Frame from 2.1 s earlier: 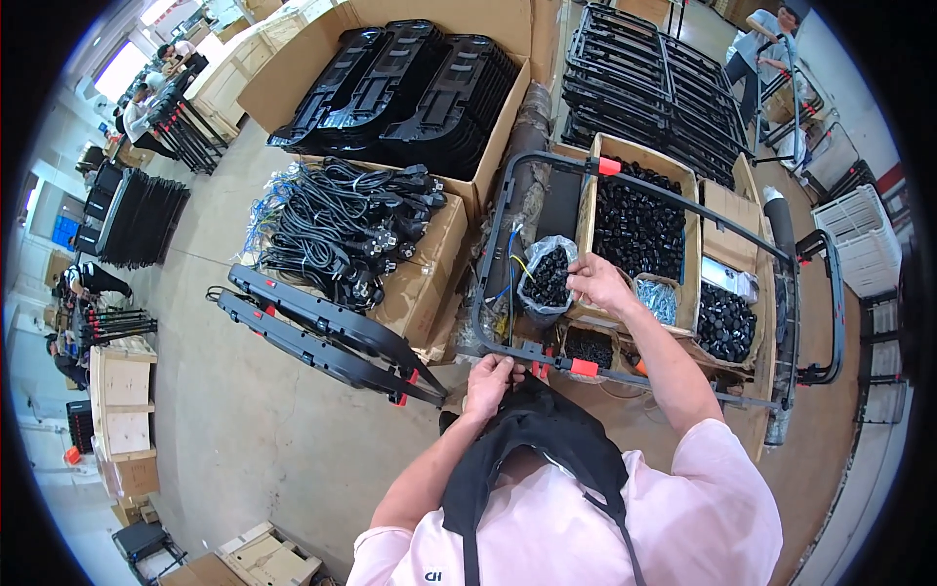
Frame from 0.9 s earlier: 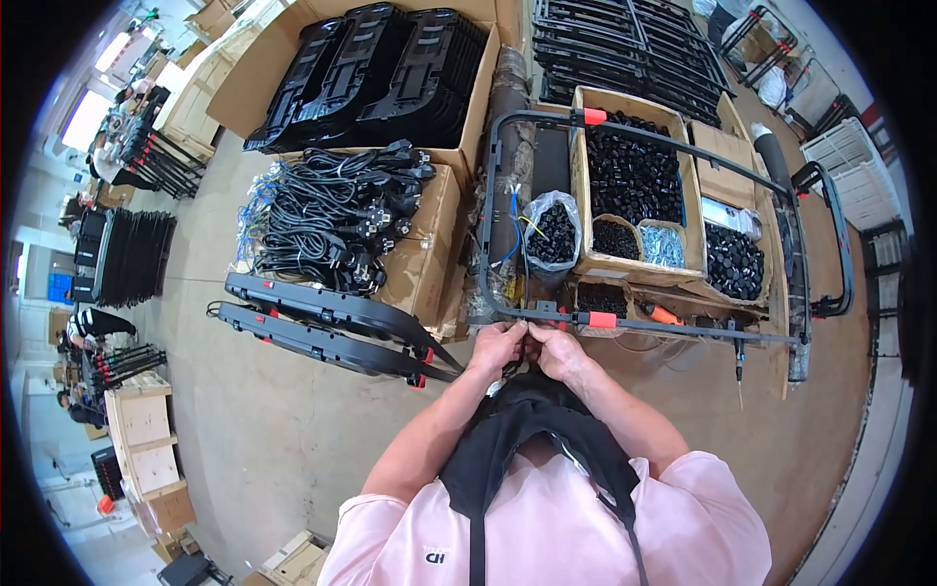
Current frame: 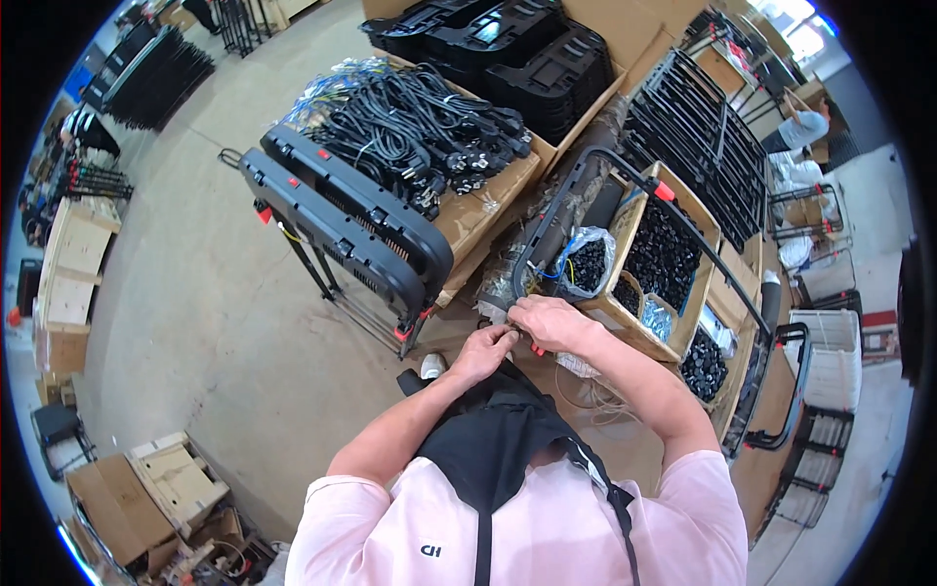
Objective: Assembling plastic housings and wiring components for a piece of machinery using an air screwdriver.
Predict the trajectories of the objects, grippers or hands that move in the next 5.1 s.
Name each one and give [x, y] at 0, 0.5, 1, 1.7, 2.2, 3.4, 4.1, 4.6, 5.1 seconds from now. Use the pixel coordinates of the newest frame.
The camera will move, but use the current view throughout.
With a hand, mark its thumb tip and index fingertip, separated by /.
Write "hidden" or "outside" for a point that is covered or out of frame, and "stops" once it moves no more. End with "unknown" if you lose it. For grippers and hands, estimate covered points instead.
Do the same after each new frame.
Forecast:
black power cord with blue and yellow wires: [517, 331] [512, 332] [514, 332] [521, 327] [547, 330] [542, 330] [576, 313] [572, 310] [567, 304]
red-handled pliers: [537, 347] [537, 347] [537, 347] [549, 344] [556, 342] [515, 365] [528, 362] [520, 357] [526, 353]
left hand: [514, 333]/[513, 342] [510, 336]/[515, 341] [510, 336]/[510, 346] [501, 337]/[500, 340] [524, 350]/[524, 359] [509, 337]/[511, 347] [524, 296]/[511, 302] [551, 296]/[533, 291] [556, 290]/[537, 285]
right hand: [528, 333]/[523, 323] [532, 331]/[530, 322] [525, 333]/[523, 325] [520, 361]/[526, 349] [542, 344]/[547, 345] [516, 395]/[537, 359] [513, 389]/[545, 351] [503, 373]/[535, 340] [498, 365]/[532, 336]

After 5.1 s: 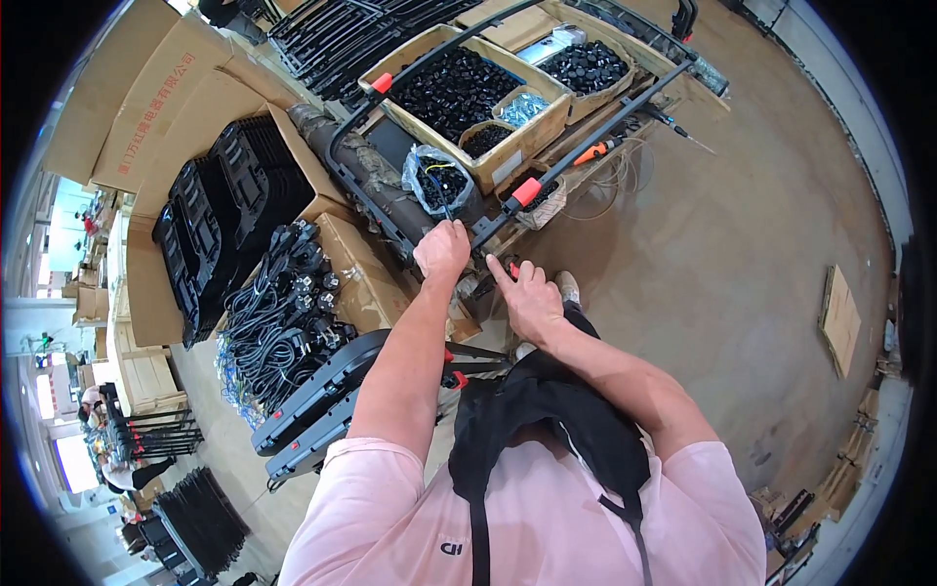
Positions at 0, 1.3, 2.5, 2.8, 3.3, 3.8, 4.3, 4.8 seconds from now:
black power cord with blue and yellow wires: [451, 227] [448, 224] [449, 226] [447, 224] [483, 275] stops
red-handled pliers: [508, 270] [526, 252] [507, 238] stops
black vented plastic housing cover: [201, 234] [201, 234] [201, 234] [201, 234] [202, 225] [166, 213] [394, 197] [398, 206]
left hand: [457, 219]/[450, 235] [451, 233]/[448, 255] [453, 237]/[452, 258] [454, 232]/[452, 253] [230, 248]/[216, 251] [176, 227]/[183, 233] [429, 270]/[415, 272] [435, 271]/[418, 275]
right hand: [517, 299]/[494, 258] [535, 279]/[538, 276] [479, 280]/[483, 290] [496, 278]/[497, 282] [555, 215]/[546, 217] [459, 169]/[450, 170] [411, 191]/[408, 200] [418, 204]/[420, 210]

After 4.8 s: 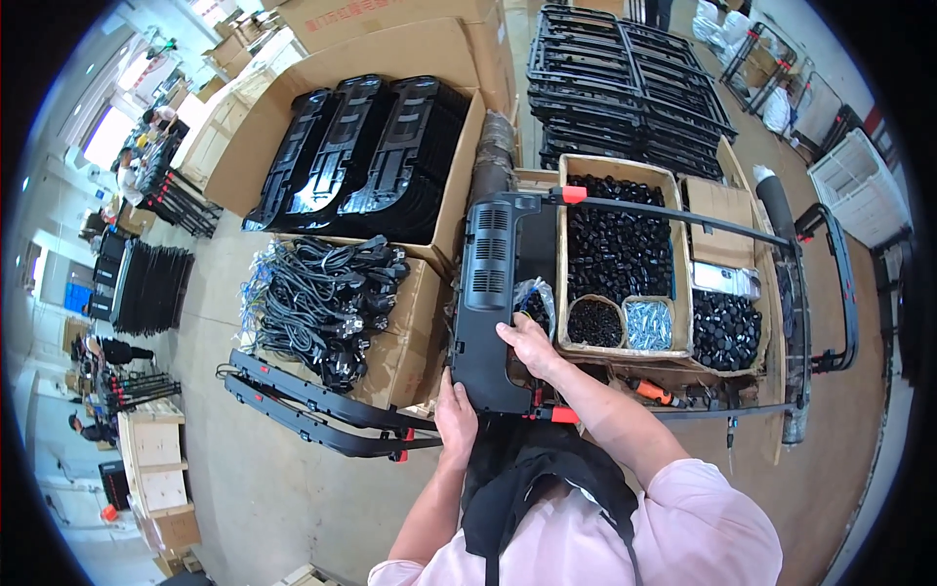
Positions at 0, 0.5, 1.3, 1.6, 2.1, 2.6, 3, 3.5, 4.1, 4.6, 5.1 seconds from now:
orange air screwdriver: [653, 391] [653, 391] [653, 391] [656, 387] [674, 416] [689, 471] [717, 420] [656, 369] [565, 329] [531, 291] [489, 250]
handful of small black screws: hidden hidden hidden [571, 392] [575, 392] [589, 387] [598, 369] [557, 387] [512, 352] [500, 329] hidden
left hand: [459, 384]/[447, 369] [496, 350]/[493, 339] [557, 401]/[572, 401] [568, 394]/[574, 393] [590, 388]/[586, 397] [608, 384]/[608, 395] [609, 352]/[620, 361] [555, 359]/[566, 354] [495, 322]/[512, 323] [481, 305]/[498, 298] [458, 315]/[461, 309]
right hand: [499, 323]/[497, 324] [584, 339]/[577, 342] [628, 389]/[620, 392] [636, 376]/[631, 382] [668, 414]/[669, 408] [670, 461]/[693, 449] [689, 418]/[716, 387] [630, 377]/[644, 336] [549, 344]/[556, 302] [512, 309]/[522, 267] [472, 270]/[480, 233]

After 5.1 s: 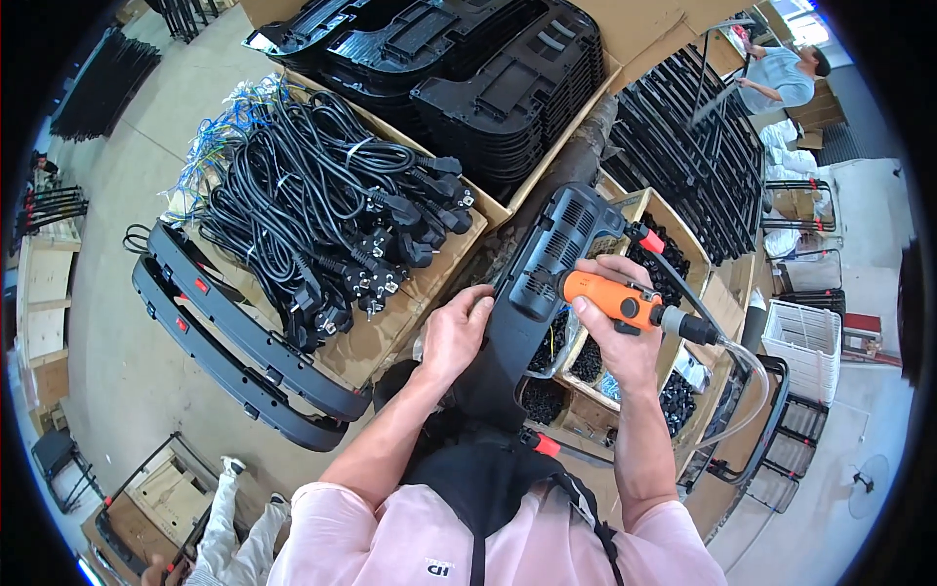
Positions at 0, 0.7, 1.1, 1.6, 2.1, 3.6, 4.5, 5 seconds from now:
orange air screwdriver: [613, 299] [589, 292] [568, 288] [559, 285] [627, 387] [607, 474] [597, 476] [573, 476]
handful of small black screws: hidden hidden hidden hidden [516, 401] [519, 433] [496, 460] [456, 435]
left hand: [487, 302]/[486, 291] [503, 307]/[498, 284] [500, 303]/[496, 284] [509, 366]/[525, 374] [517, 374]/[534, 379] [511, 402]/[535, 409] [502, 431]/[514, 443] [455, 406]/[471, 409]
right hand: [577, 302]/[603, 262] [556, 297]/[577, 258] [538, 295]/[553, 260] [535, 292]/[547, 255] [595, 387]/[620, 346] [579, 474]/[604, 440] [571, 471]/[598, 442] [545, 472]/[564, 445]

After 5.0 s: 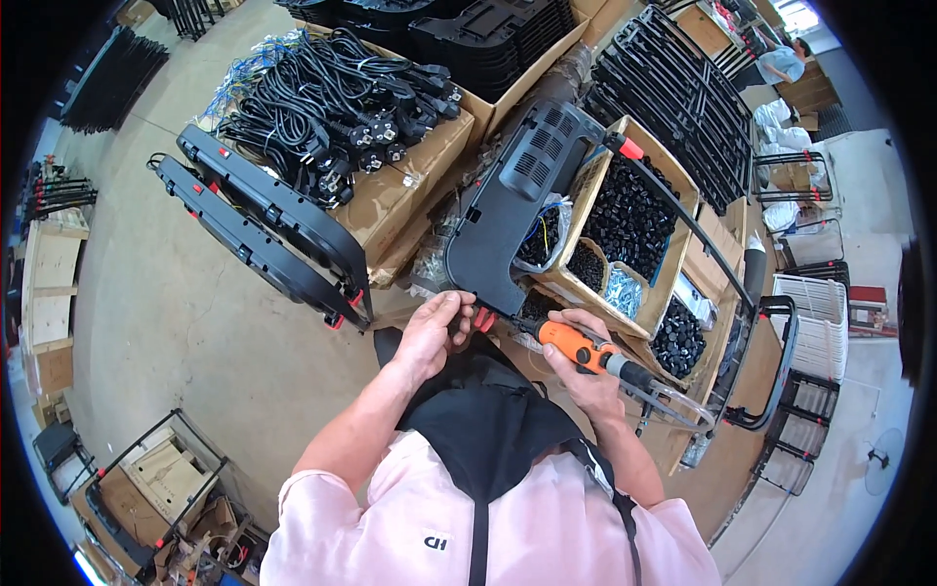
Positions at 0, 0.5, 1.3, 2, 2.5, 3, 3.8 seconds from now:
orange air screwdriver: [580, 347] [563, 341] [554, 338] [565, 339] [555, 333] [523, 319] [520, 316]
handful of small black screws: [452, 328] hidden hidden [484, 335] [481, 334] [482, 339] hidden
left hand: [451, 293]/[468, 299] [476, 322]/[491, 328] [492, 329]/[505, 330] [480, 299]/[496, 307] [480, 299]/[498, 304] [479, 309]/[495, 314] [468, 304]/[477, 311]
right hand: [549, 349]/[566, 314] [534, 345]/[542, 315] [530, 343]/[538, 312] [535, 348]/[550, 305] [525, 341]/[536, 301] [496, 326]/[503, 292] [493, 322]/[498, 292]

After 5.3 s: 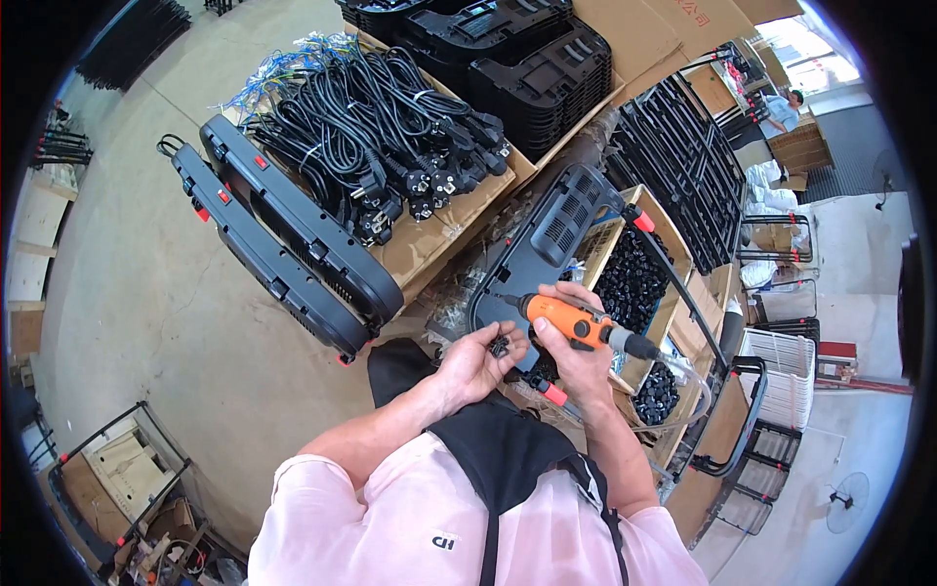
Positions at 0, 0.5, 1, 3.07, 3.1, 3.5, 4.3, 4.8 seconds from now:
orange air screwdriver: [570, 321] [540, 304] [535, 303] [672, 205] [672, 205] [674, 207] [666, 201] [664, 200]
handful of small black screws: [498, 347] [494, 364] hidden [596, 288] [595, 286] [595, 261] [599, 258] [602, 256]
left hand: [493, 322]/[511, 328] [503, 334]/[519, 346] [501, 338]/[512, 351] [600, 269]/[608, 277] [600, 269]/[609, 276] [597, 240]/[605, 245] [605, 225]/[610, 230] [607, 236]/[614, 241]
right hand: [538, 323]/[558, 288] [513, 309]/[525, 280] [509, 311]/[519, 280] [659, 202]/[665, 191] [658, 202]/[664, 191] [660, 204]/[664, 191] [653, 203]/[654, 188] [649, 203]/[650, 190]

